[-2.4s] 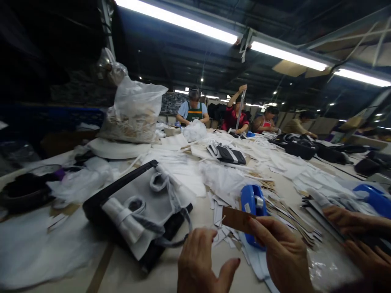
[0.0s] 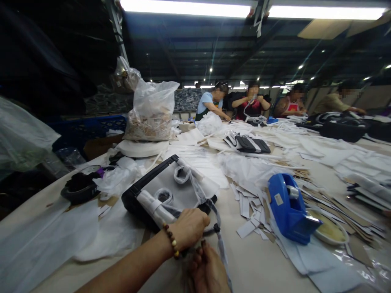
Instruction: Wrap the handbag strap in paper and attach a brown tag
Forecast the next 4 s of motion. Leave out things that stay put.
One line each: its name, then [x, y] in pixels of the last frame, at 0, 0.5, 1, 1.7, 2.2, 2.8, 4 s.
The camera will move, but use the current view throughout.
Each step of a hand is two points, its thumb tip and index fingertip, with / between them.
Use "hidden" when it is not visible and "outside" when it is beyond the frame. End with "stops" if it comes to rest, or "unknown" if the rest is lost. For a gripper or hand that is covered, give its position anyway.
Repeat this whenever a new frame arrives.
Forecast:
brown paper tag with string: hidden hidden [197, 276] [197, 277] [198, 278] [194, 274] [202, 264]
left hand: [197, 228]/[203, 235] [199, 221]/[200, 230] [188, 218]/[191, 225] [190, 218]/[192, 223] [191, 217]/[192, 223] [198, 216]/[199, 225] [197, 217]/[197, 219]
right hand: [203, 238]/[204, 247] [201, 237]/[203, 237] [197, 245]/[195, 249] [197, 247]/[194, 251] [196, 247]/[195, 251] [195, 245]/[198, 253] [197, 248]/[194, 245]

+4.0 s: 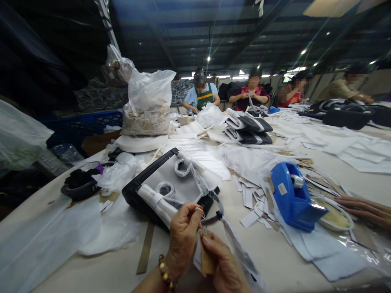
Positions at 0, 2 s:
brown paper tag with string: [207, 256] [194, 241]
left hand: [200, 210]/[200, 211] [188, 251]/[183, 245]
right hand: [202, 240]/[198, 237] [195, 248]/[189, 244]

